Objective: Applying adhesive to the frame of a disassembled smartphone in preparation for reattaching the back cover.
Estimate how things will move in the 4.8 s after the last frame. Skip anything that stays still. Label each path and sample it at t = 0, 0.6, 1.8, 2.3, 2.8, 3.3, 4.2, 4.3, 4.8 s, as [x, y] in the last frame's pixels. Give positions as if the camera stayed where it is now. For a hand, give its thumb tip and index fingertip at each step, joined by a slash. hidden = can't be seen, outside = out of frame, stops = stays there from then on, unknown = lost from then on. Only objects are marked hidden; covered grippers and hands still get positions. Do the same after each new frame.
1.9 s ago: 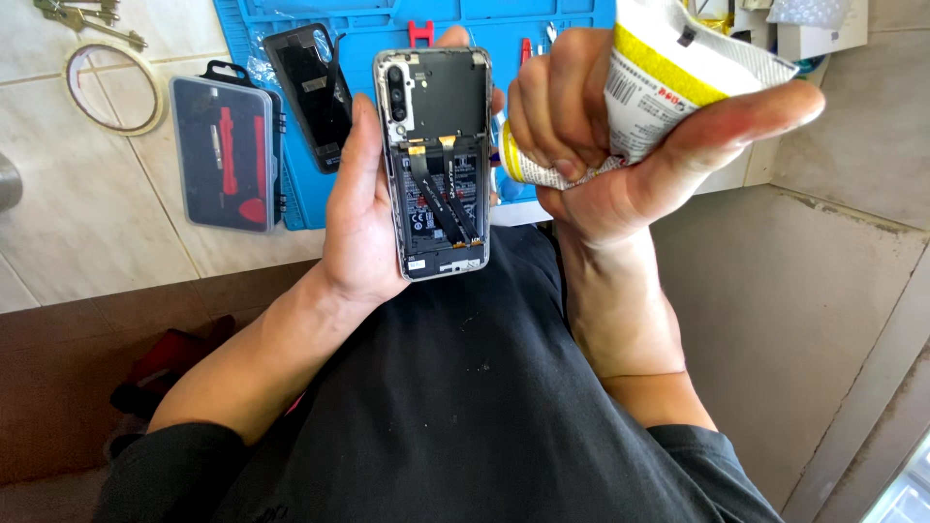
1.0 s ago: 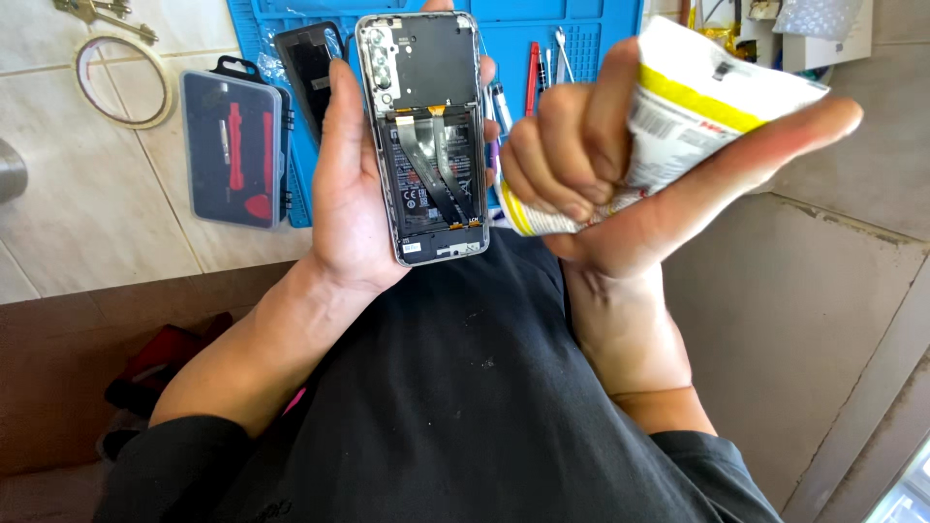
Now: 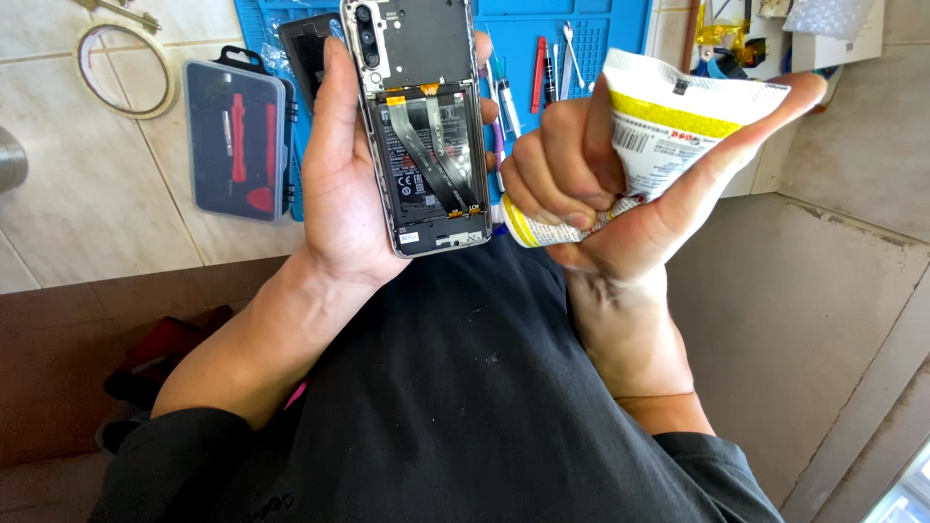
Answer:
open smartphone without back cover: [421, 125] [425, 129] [438, 146] [440, 150] [441, 154] [452, 166] [425, 72] [427, 70] [433, 75]
yellow and white glue tube: [644, 160] [648, 149] [661, 105] [688, 78] [692, 52] outside [740, 138] [716, 152] [683, 178]
left hand: [335, 51]/[461, 30] [337, 55]/[467, 37] [354, 79]/[483, 53] [357, 81]/[475, 41] [364, 89]/[467, 44] [382, 107]/[468, 42] [285, 19]/outside [296, 23]/outside [302, 18]/outside
right hand: [806, 132]/[625, 179] [815, 131]/[620, 179] [884, 63]/[628, 145] [882, 81]/[662, 112] [875, 34]/[665, 89] outside outside/[710, 147] outside/[686, 160] [889, 169]/[645, 183]

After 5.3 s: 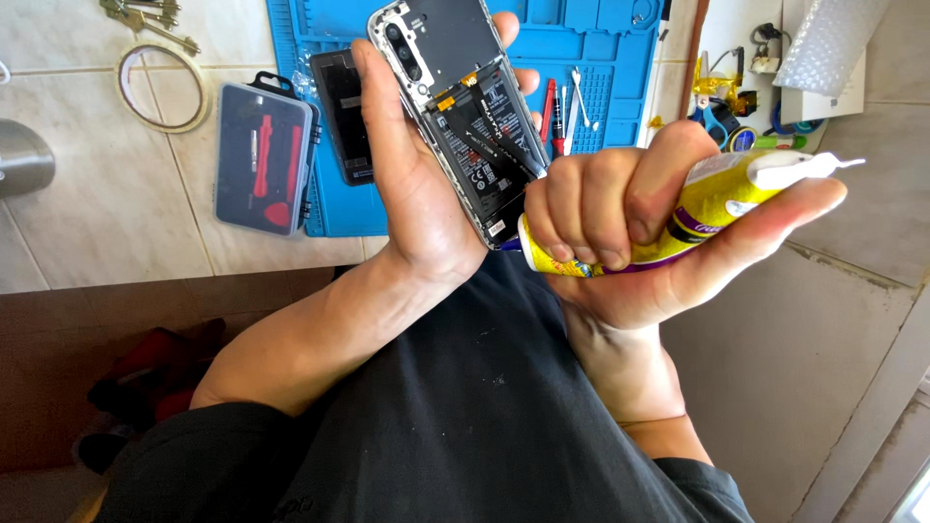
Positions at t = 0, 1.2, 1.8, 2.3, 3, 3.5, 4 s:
open smartphone without back cover: [464, 116] [463, 115] [463, 114] [464, 114] [460, 112] [455, 112] [398, 80]
yellow and white glue tube: [674, 219] [704, 207] [725, 204] [729, 202] [743, 192] [764, 169] [680, 122]
left hand: [355, 56]/[482, 22] [354, 52]/[499, 31] [360, 49]/[505, 27] [357, 47]/[511, 27] [357, 48]/[514, 36] [352, 46]/[511, 38] [269, 53]/outside
right hand: [828, 213]/[643, 228] [862, 205]/[670, 212] [878, 207]/[688, 210] [887, 201]/[699, 204] [887, 198]/[707, 193] [915, 181]/[732, 176] [632, 120]/[653, 105]

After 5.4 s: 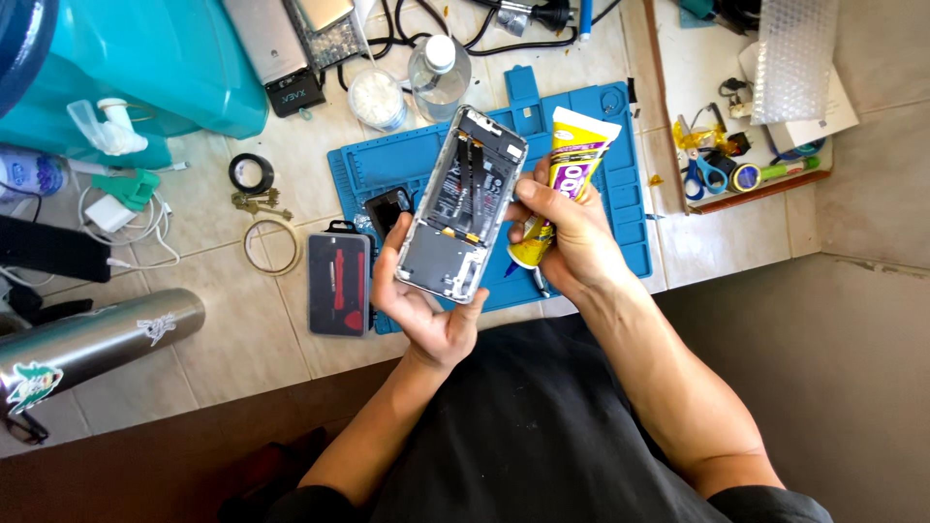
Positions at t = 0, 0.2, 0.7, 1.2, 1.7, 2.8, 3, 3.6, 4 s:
open smartphone without back cover: [462, 203] [460, 201] [467, 218] [450, 260] [481, 250] [482, 287] [487, 290] [494, 289] [498, 290]
yellow and white glue tube: [561, 183] [555, 179] [556, 176] [537, 203] [594, 190] [651, 167] [654, 150] [624, 151] [621, 154]
left hand: [485, 294]/[386, 254] [479, 287]/[386, 255] [424, 348]/[371, 232] [370, 220]/[460, 200] [387, 233]/[481, 206] [428, 253]/[501, 224] [432, 253]/[508, 227] [445, 253]/[516, 229] [449, 255]/[520, 235]
right hand: [516, 186]/[536, 182] [512, 182]/[532, 178] [510, 184]/[534, 178] [483, 227]/[485, 213] [556, 196]/[552, 191] [663, 150]/[634, 132] [720, 125]/[635, 91] [714, 127]/[598, 147] [713, 146]/[593, 167]

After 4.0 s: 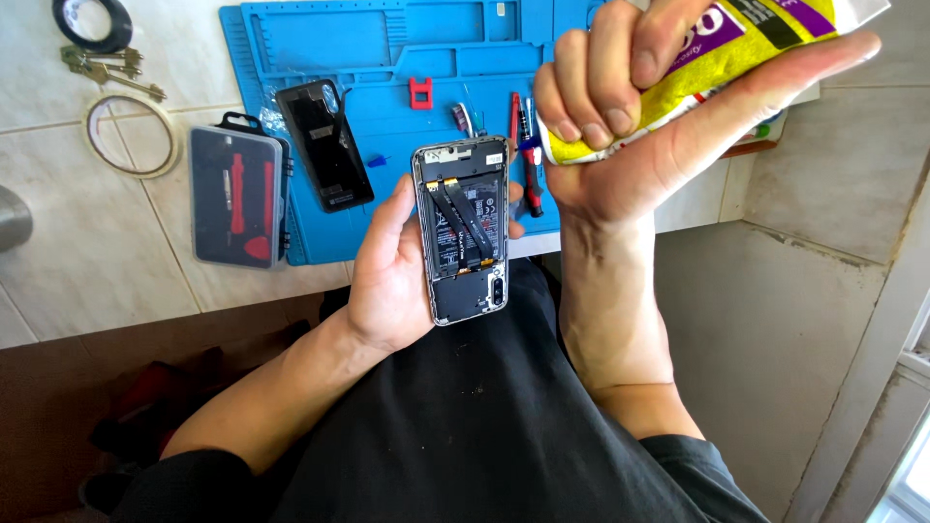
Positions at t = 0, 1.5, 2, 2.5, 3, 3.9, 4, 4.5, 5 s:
open smartphone without back cover: [464, 230] [464, 224] [459, 217] [458, 212] [455, 207] [451, 192] [451, 191] [443, 183] [435, 186]
yellow and white glue tube: [697, 70] [640, 90] [614, 100] [596, 109] [594, 137] [589, 157] [590, 159] [605, 165] [718, 190]
left hand: [408, 177]/[497, 163] [409, 171]/[496, 155] [403, 164]/[492, 144] [400, 160]/[492, 149] [398, 152]/[490, 128] [386, 136]/[488, 112] [388, 135]/[488, 109] [380, 129]/[475, 100] [363, 136]/[469, 95]
right hand: [847, 78]/[646, 84] [771, 63]/[628, 131] [703, 63]/[605, 120] [632, 85]/[586, 109] [625, 118]/[584, 96] [617, 139]/[579, 118] [621, 142]/[583, 121] [647, 148]/[597, 121] [826, 194]/[725, 136]

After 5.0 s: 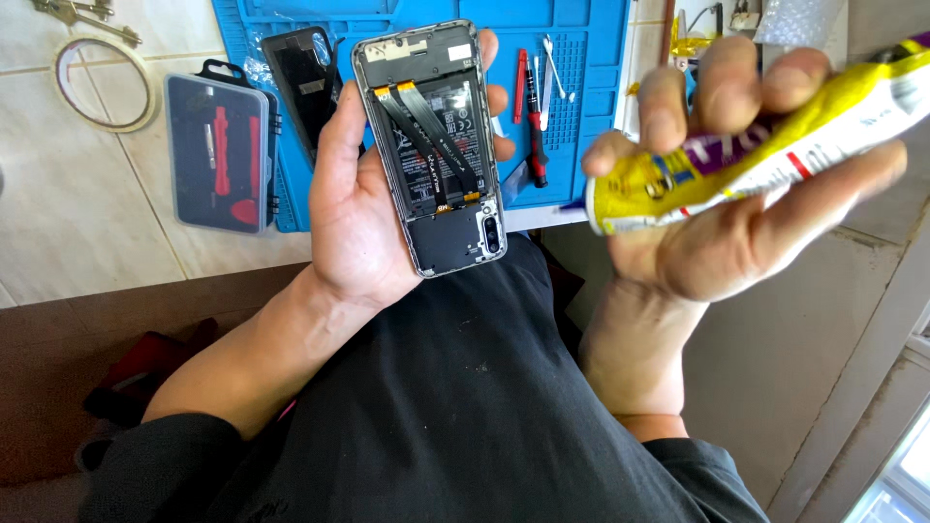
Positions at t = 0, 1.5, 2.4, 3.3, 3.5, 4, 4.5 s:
open smartphone without back cover: [433, 150] [446, 156] [445, 156] [413, 126] [409, 126] [417, 130] [419, 128]
yellow and white glue tube: [748, 157] [661, 123] [656, 109] [646, 192] [642, 206] [628, 211] [625, 214]
left hand: [353, 89]/[473, 47] [376, 99]/[478, 67] [375, 97]/[475, 67] [328, 81]/[437, 43] [323, 80]/[435, 49] [327, 83]/[437, 54] [329, 79]/[444, 57]
right hand: [872, 163]/[764, 93] [776, 116]/[623, 147] [768, 98]/[617, 130] [766, 213]/[597, 208] [766, 248]/[594, 224] [752, 263]/[580, 232] [743, 270]/[581, 232]

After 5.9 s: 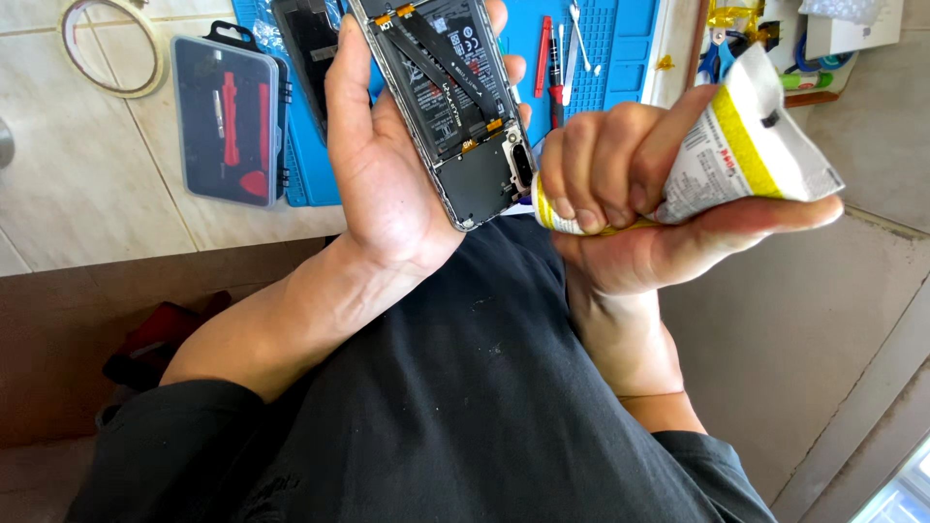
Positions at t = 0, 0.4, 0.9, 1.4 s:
open smartphone without back cover: [442, 90] [441, 88] [437, 87] [381, 81]
yellow and white glue tube: [690, 169] [697, 156] [703, 150] [782, 93]
left hand: [348, 32]/[479, 11] [346, 26]/[482, 12] [338, 24]/[478, 10] [278, 24]/outside
right hand: [826, 223]/[644, 191] [836, 207]/[658, 179] [836, 202]/[664, 170] [896, 151]/[737, 88]

